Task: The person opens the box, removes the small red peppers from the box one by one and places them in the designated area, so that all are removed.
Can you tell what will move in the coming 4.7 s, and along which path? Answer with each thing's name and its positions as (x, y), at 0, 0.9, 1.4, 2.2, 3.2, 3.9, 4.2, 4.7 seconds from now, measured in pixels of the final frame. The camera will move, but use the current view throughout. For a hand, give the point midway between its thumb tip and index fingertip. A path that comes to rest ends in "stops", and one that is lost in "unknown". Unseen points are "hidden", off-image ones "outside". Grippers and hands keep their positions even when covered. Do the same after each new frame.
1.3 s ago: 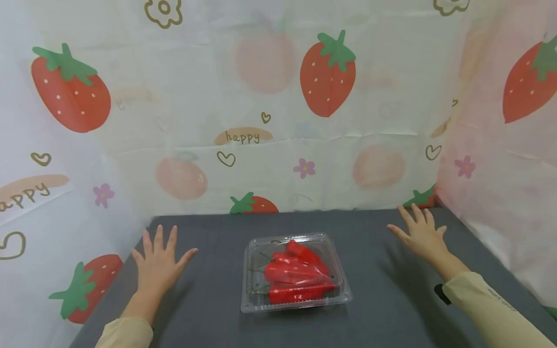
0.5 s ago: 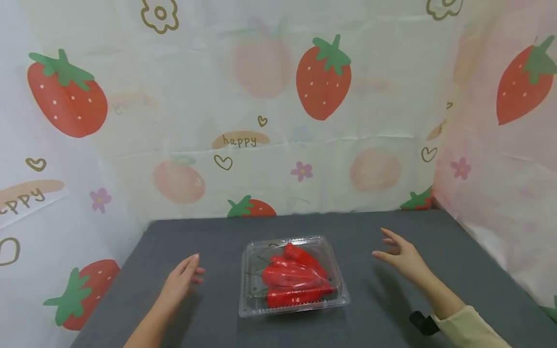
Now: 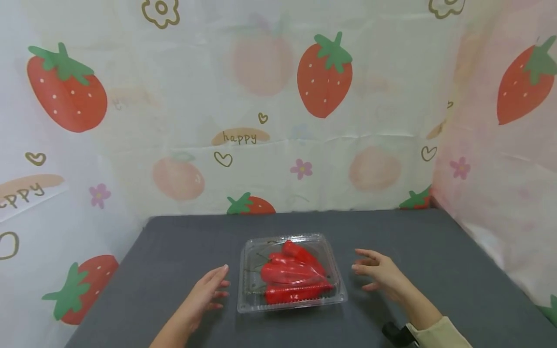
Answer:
left hand: (226, 260) (246, 270) (247, 271) (249, 270) (248, 271) (247, 284) (248, 287) (249, 291)
right hand: (346, 252) (328, 263) (332, 270) (328, 278) (332, 288) stops

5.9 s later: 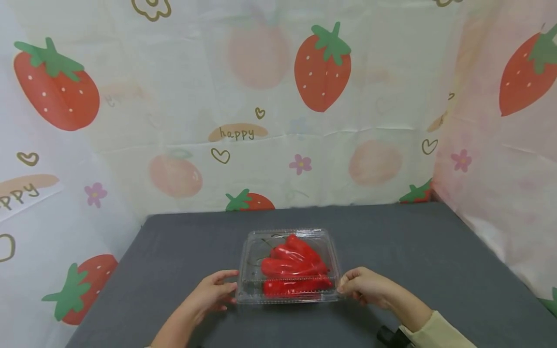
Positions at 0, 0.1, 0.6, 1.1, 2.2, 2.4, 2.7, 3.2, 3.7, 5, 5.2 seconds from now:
left hand: (238, 272) (240, 269) (244, 263) stops
right hand: (331, 281) (332, 281) (332, 267) (333, 260) (328, 246) (328, 243) (329, 235) (326, 226) (325, 218) (321, 207) (320, 206)

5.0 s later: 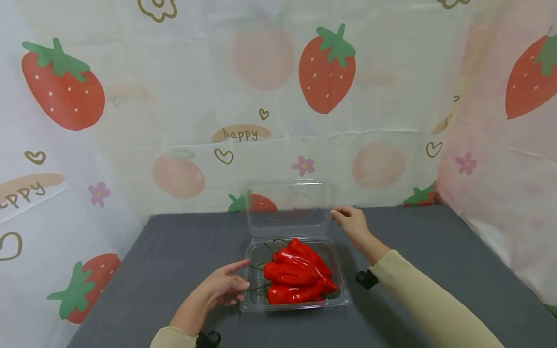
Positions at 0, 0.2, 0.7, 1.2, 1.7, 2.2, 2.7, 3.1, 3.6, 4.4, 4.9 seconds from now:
right hand: (324, 209) (323, 208) (322, 207) (323, 211) (322, 216) (322, 221) (322, 225) (327, 223) (315, 231) (298, 247) (297, 248)

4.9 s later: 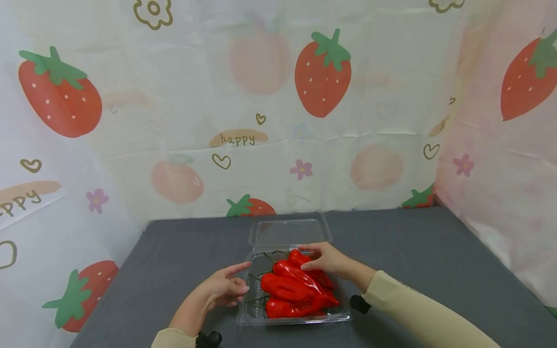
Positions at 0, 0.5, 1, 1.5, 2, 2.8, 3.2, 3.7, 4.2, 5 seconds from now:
small red pepper: (310, 265) (311, 262) (319, 254) (326, 249) (323, 250) (346, 245) (360, 241) (375, 238) (385, 235) (403, 235)
right hand: (295, 252) (297, 244) (308, 232) (316, 225) (314, 229) (334, 224) (347, 219) (362, 216) (372, 213) (389, 214)

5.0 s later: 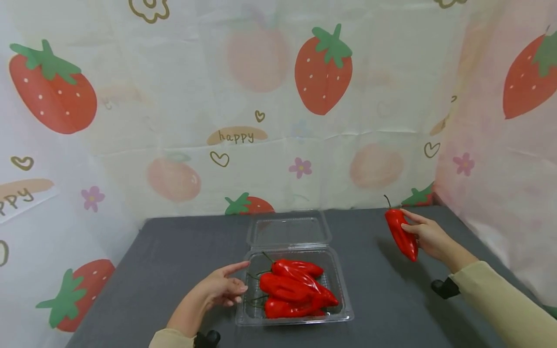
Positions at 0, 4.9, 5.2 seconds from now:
small red pepper: (402, 234) (460, 249) (460, 249)
right hand: (389, 213) (431, 225) (421, 223)

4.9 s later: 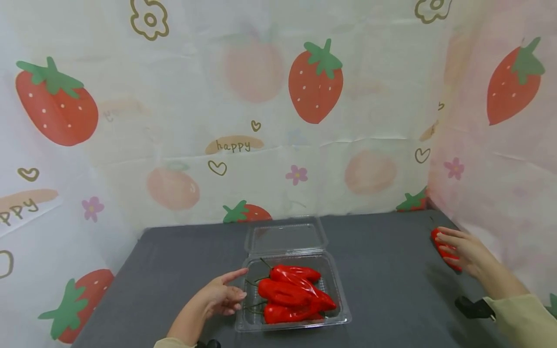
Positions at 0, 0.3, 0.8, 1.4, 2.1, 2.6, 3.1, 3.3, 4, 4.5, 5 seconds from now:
right hand: (423, 227) (413, 226) (394, 225) (376, 225) (351, 231) (336, 240) (320, 249) (313, 253) (298, 262) (292, 270) (292, 271)

